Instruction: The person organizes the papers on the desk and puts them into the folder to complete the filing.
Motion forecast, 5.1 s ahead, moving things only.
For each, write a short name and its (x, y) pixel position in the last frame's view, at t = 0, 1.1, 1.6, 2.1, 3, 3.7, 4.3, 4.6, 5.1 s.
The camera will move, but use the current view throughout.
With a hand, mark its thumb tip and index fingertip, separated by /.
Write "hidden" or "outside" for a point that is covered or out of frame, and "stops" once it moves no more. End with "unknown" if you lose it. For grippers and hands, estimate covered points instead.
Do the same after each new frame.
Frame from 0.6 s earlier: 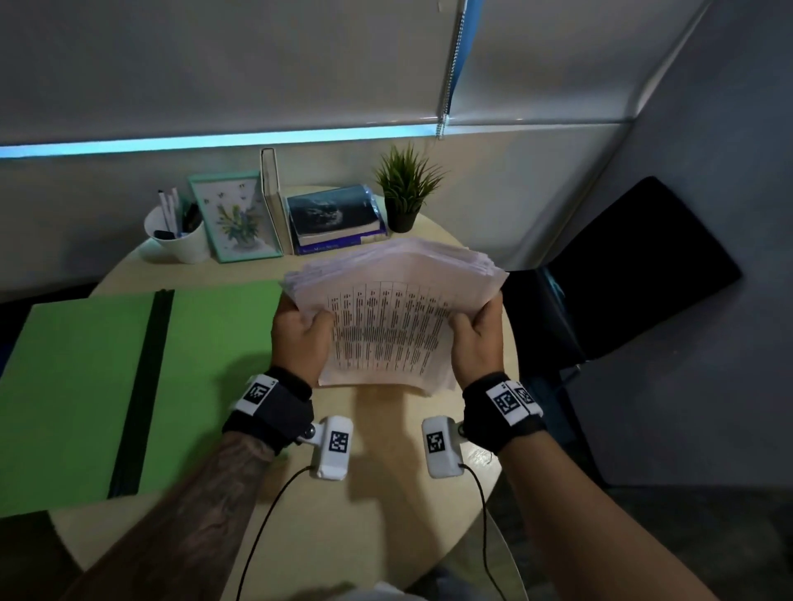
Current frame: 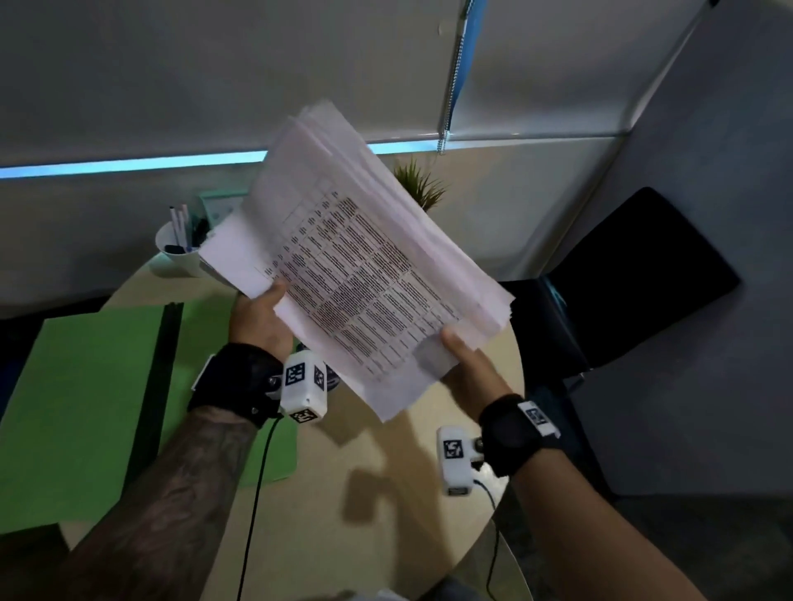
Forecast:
stack of printed papers: (357, 266) (402, 266) (405, 316) (404, 331) (240, 383) (362, 398) (312, 405) (301, 410) (291, 411)
green folder with black spine: (155, 397) (155, 397) (155, 397) (155, 397) (155, 397) (169, 410) (228, 421) (226, 421) (217, 424)
left hand: (283, 280)/(274, 275) (319, 298)/(319, 276) (325, 344)/(322, 329) (318, 332)/(324, 322) (200, 407)/(207, 391) (228, 513)/(245, 463) (194, 487)/(194, 445) (191, 501)/(195, 451) (192, 492)/(193, 448)
right hand: (440, 324)/(432, 322) (460, 309)/(468, 291) (462, 358)/(464, 345) (454, 362)/(456, 363) (342, 368)/(325, 381) (377, 442)/(390, 449) (331, 436)/(351, 438) (331, 433)/(358, 412) (331, 419)/(360, 387)

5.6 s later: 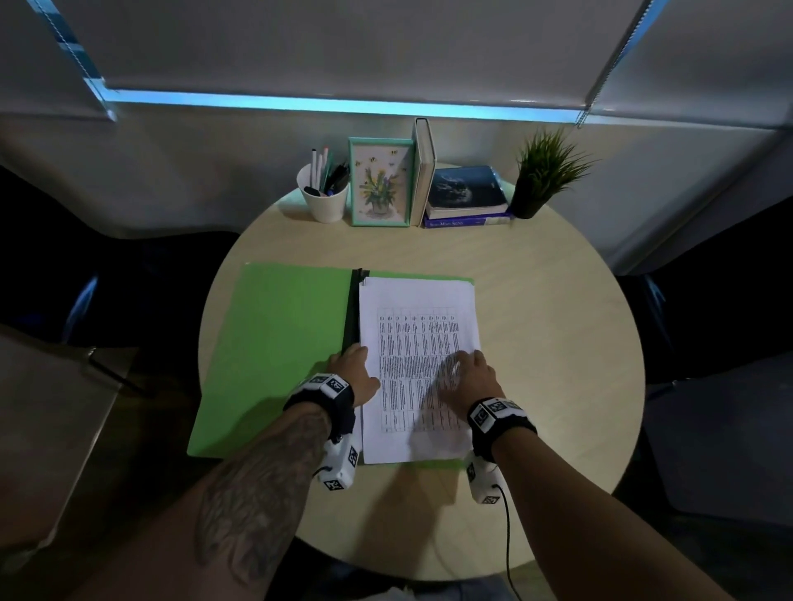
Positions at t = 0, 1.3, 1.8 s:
left hand: (376, 376)/(363, 345) (257, 398)/(223, 376) (235, 344)/(227, 348)
right hand: (442, 390)/(453, 364) (395, 453)/(393, 397) (446, 399)/(464, 371)

